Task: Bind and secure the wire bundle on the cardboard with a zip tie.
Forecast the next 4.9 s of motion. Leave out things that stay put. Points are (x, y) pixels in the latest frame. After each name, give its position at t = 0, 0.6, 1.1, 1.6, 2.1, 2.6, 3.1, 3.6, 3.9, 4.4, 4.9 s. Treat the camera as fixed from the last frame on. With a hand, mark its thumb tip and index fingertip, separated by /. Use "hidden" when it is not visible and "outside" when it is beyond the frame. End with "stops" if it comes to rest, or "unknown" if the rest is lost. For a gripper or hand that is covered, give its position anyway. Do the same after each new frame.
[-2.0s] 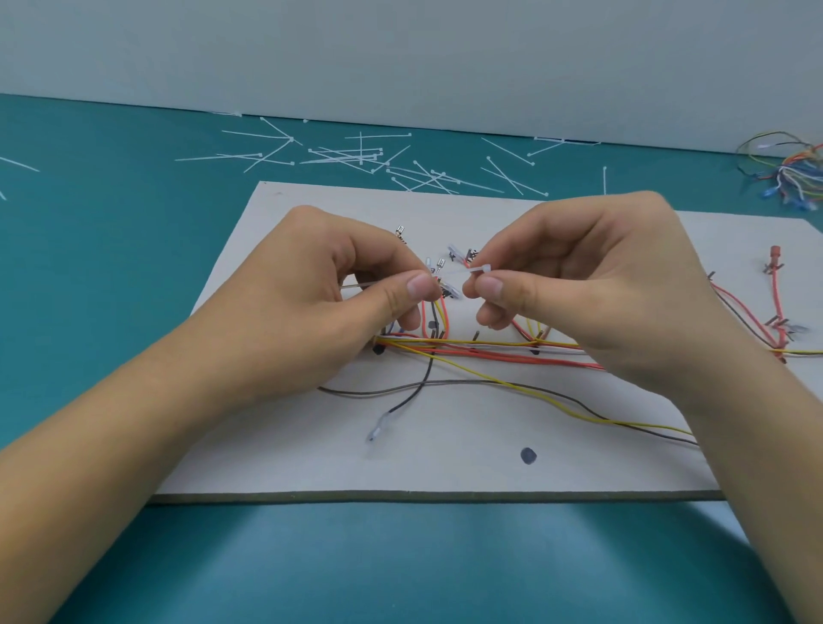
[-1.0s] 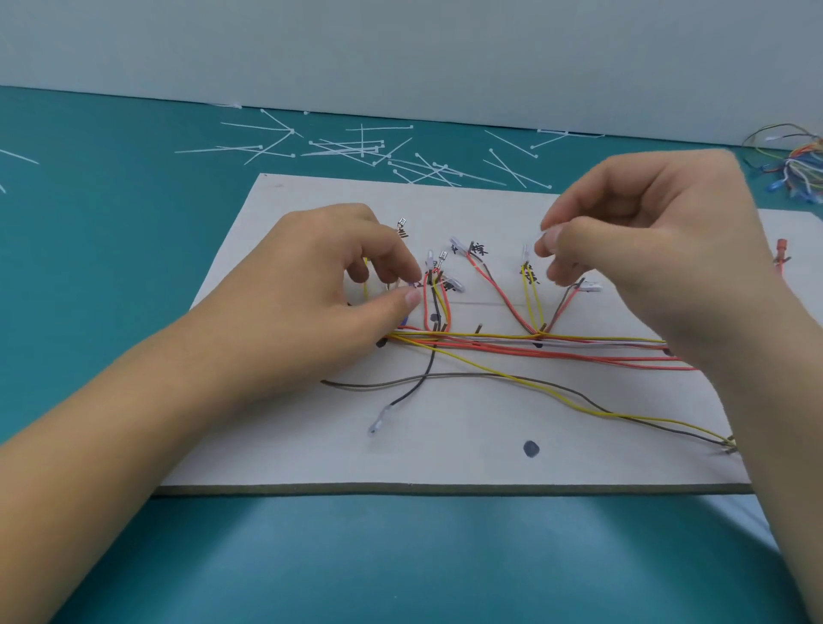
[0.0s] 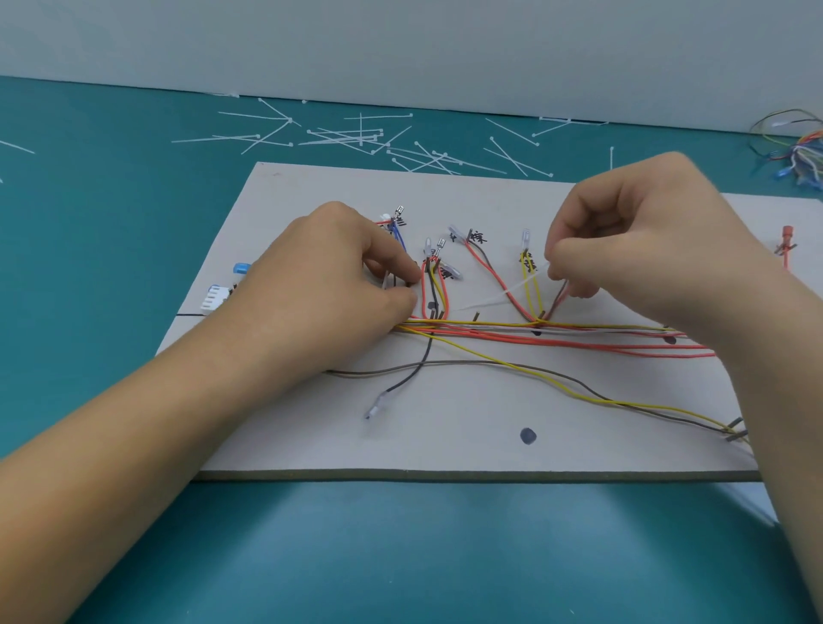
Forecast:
white zip tie: (489, 297) (464, 310) (460, 312) (455, 306) (446, 305) (438, 301) (441, 299) (445, 299) (451, 298) (459, 291) (462, 287)
left hand: (412, 286)/(421, 281) (420, 292)/(418, 291) (422, 299)/(416, 300) (411, 266)/(394, 291) (455, 275)/(457, 282) (432, 282)/(440, 269) (432, 283)/(439, 277) (440, 282)/(453, 283) (447, 294)/(451, 286) (452, 287)/(458, 284) (457, 285)/(457, 293)
right hand: (561, 257)/(550, 263) (536, 275)/(534, 286) (534, 294)/(537, 303) (523, 288)/(518, 296) (490, 300)/(481, 307) (473, 288)/(478, 292) (471, 282)/(474, 287) (463, 281)/(470, 286) (462, 292)/(471, 299) (464, 293)/(472, 299) (475, 289)/(474, 298)

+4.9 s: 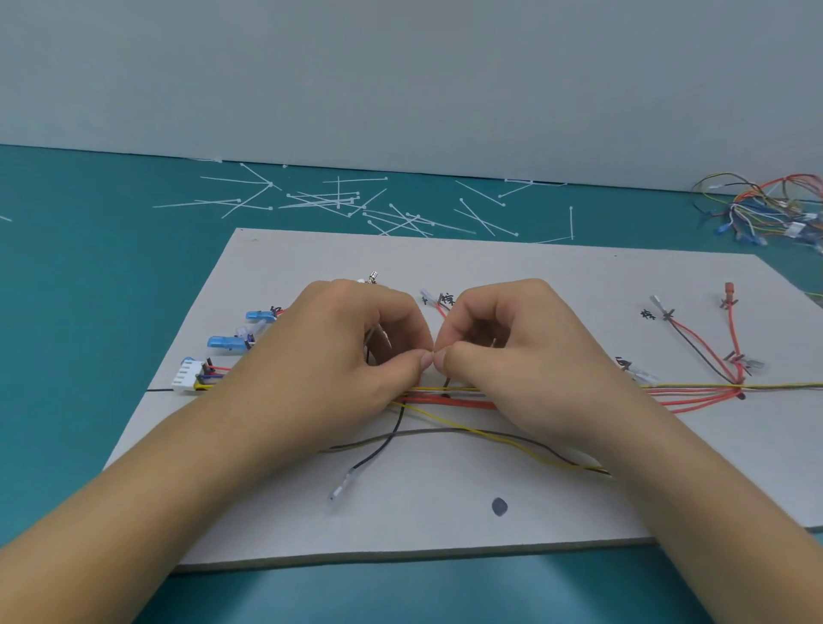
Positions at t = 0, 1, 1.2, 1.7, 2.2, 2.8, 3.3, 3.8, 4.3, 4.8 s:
white zip tie: (432, 356) (424, 345) (425, 352) (436, 339) (438, 339) (456, 335) stops
white zip tie: hidden hidden hidden hidden hidden hidden (420, 220) (461, 271) (461, 297) (448, 320)
left hand: (428, 354)/(428, 363) (410, 356)/(412, 354) (412, 354)/(413, 354) (408, 357)/(414, 360) (411, 357)/(413, 360) (399, 350)/(420, 352) (405, 354)/(422, 352) (357, 298)/(373, 300) (430, 403)/(431, 407) (438, 395)/(390, 420)
right hand: (446, 355)/(444, 366) (428, 319)/(445, 339) (432, 322)/(446, 349) (449, 316)/(461, 340) (448, 312)/(461, 337) (447, 210)/(425, 197) (438, 216)/(423, 217) (487, 261)/(487, 282) (505, 299)/(499, 312) (515, 313)/(508, 330)

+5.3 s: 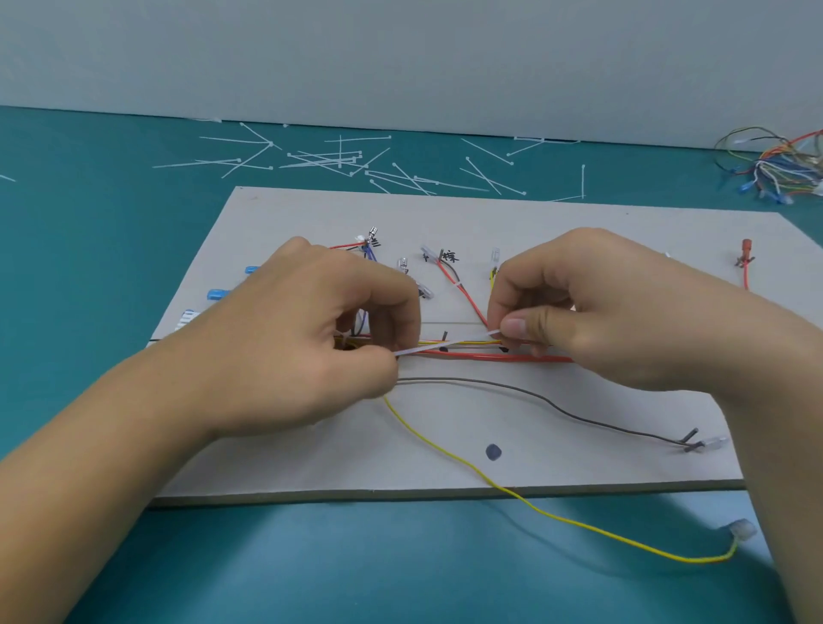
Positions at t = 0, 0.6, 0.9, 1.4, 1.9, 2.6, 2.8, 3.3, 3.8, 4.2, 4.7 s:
white zip tie: (437, 345) (436, 310) (434, 319) (449, 302) (461, 274) (434, 317) (470, 268) (457, 317) (458, 323) (457, 325) (456, 313)
left hand: (380, 372)/(399, 369) (436, 323)/(404, 362) (439, 324)/(413, 365) (432, 320)/(424, 349) (443, 343)/(451, 313) (441, 351)/(434, 321) (441, 345)/(436, 331) (440, 349)/(438, 340) (479, 362)/(448, 360) (454, 370)/(451, 374) (451, 332)/(442, 338)
right hand: (503, 313)/(504, 333) (485, 258)/(467, 264) (477, 276)/(462, 262) (478, 250)/(475, 245) (484, 227)/(478, 220) (449, 270)/(439, 266) (493, 220)/(483, 211) (462, 267)/(453, 268) (470, 264)/(455, 264) (465, 269)/(453, 268) (467, 277)/(458, 275)

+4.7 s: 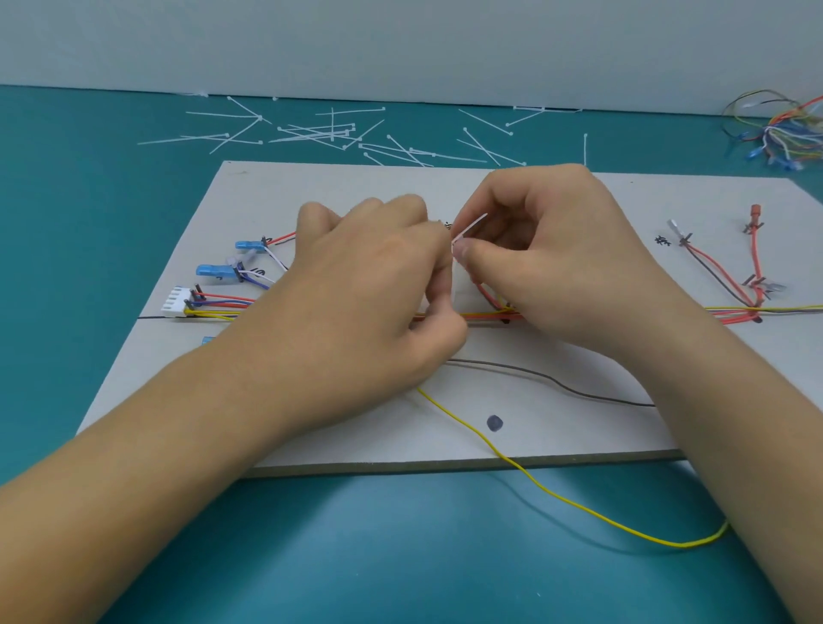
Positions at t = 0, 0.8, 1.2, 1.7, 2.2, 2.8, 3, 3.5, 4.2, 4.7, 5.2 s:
white zip tie: (454, 283) (468, 291) (461, 292) (459, 293) (457, 292) (459, 299) (457, 304) (450, 296) (452, 295) (459, 276) (460, 272)
left hand: (448, 300)/(439, 307) (450, 290)/(459, 283) (442, 290)/(455, 275) (443, 298)/(449, 290) (450, 307)/(440, 281) (450, 303)/(433, 277) (446, 300)/(416, 280) (437, 295)/(403, 276) (448, 297)/(443, 278) (449, 297)/(455, 238) (450, 305)/(462, 251)
right hand: (465, 246)/(455, 244) (460, 304)/(466, 297) (468, 303)/(470, 289) (475, 296)/(472, 283) (468, 302)/(470, 289) (463, 309)/(466, 298) (459, 312)/(464, 304) (466, 300)/(467, 301) (473, 279)/(458, 290) (493, 243)/(472, 256) (485, 237)/(474, 249)

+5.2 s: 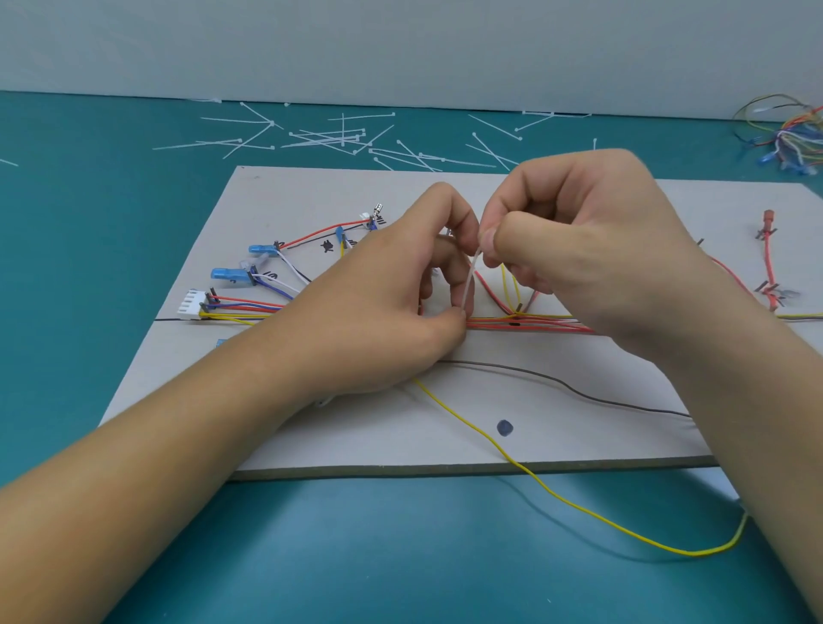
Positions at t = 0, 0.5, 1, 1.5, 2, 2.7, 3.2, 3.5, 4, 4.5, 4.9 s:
white zip tie: (471, 277) (481, 261) (462, 277) hidden hidden hidden hidden hidden hidden (346, 241) (346, 241)
white zip tie: (491, 152) (491, 152) (491, 152) (491, 152) (491, 152) (491, 152) (491, 152) (491, 152) (556, 132) (419, 245) (411, 246)
white cardboard board: (482, 322) (482, 322) (482, 322) (486, 321) (451, 318) (416, 338) (424, 335) stops
multicolored wire bundle: (485, 322) (485, 322) (485, 322) (487, 320) (424, 316) (396, 341) (417, 341) stops
left hand: (461, 310)/(473, 256) (459, 309)/(470, 266) (456, 309)/(478, 276) (452, 314)/(466, 319) (388, 317)/(396, 312) (371, 314)/(382, 310) (410, 311)/(402, 316) (400, 313)/(397, 315) (392, 314)/(400, 316) (403, 242)/(416, 223) (406, 233)/(407, 248)
right hand: (497, 242)/(485, 254) (516, 220)/(506, 230) (510, 271)/(521, 278) (509, 303)/(530, 309) (444, 303)/(453, 300) (409, 321)/(427, 327) (538, 173)/(524, 181) (540, 165)/(543, 158) (596, 129)/(593, 127) (475, 229)/(473, 250) (452, 229)/(447, 244)

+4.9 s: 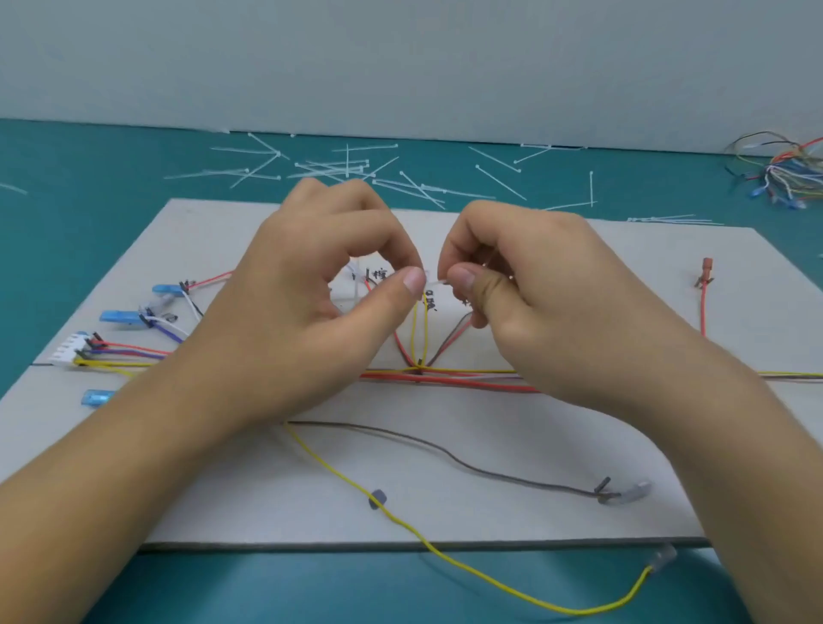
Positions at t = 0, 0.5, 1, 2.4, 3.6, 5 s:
white zip tie: (418, 288) (419, 297) (402, 341) (424, 334) (463, 278) (410, 352)
left hand: (413, 275)/(413, 290) (421, 281)/(413, 302) (434, 286)/(425, 306) (434, 306)/(429, 320) (415, 350)/(410, 351) (416, 404)/(401, 389)
right hand: (457, 269)/(452, 285) (442, 272)/(432, 270) (446, 290)/(437, 275) (442, 290)/(439, 275) (471, 244)/(483, 235) (422, 314)/(419, 311)

